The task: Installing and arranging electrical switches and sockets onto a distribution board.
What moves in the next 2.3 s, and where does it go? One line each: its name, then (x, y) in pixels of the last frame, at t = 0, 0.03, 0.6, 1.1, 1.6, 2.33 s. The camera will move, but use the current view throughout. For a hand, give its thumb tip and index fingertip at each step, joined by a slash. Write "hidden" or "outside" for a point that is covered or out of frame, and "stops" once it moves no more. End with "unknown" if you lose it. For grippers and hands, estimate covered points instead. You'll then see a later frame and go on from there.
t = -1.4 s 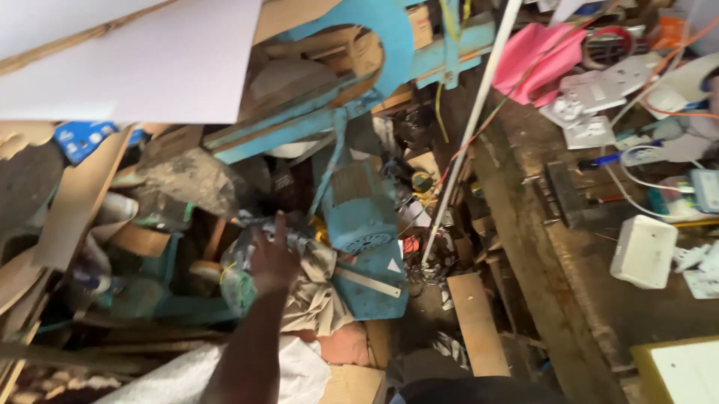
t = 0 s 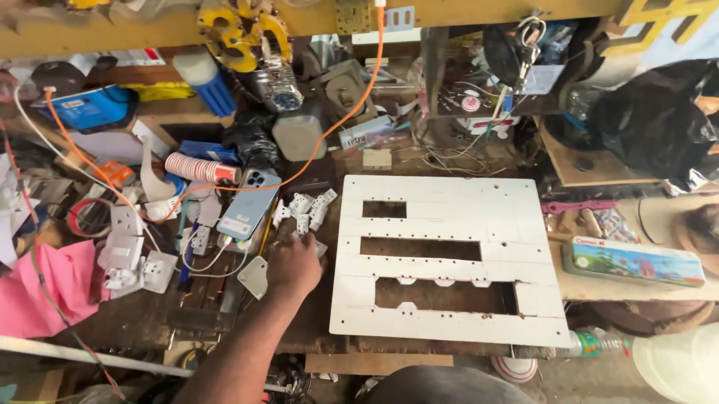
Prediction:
white five-pin socket: hidden hidden (281, 239) (391, 300) (443, 340) (466, 252)
small white electrical module: hidden hidden hidden (412, 288) (416, 338) (343, 340)
left hand: (318, 256)/(306, 238) (315, 257)/(304, 239) (295, 239)/(284, 234) (370, 281)/(401, 282) (408, 315)/(428, 327) (346, 350)/(345, 327)

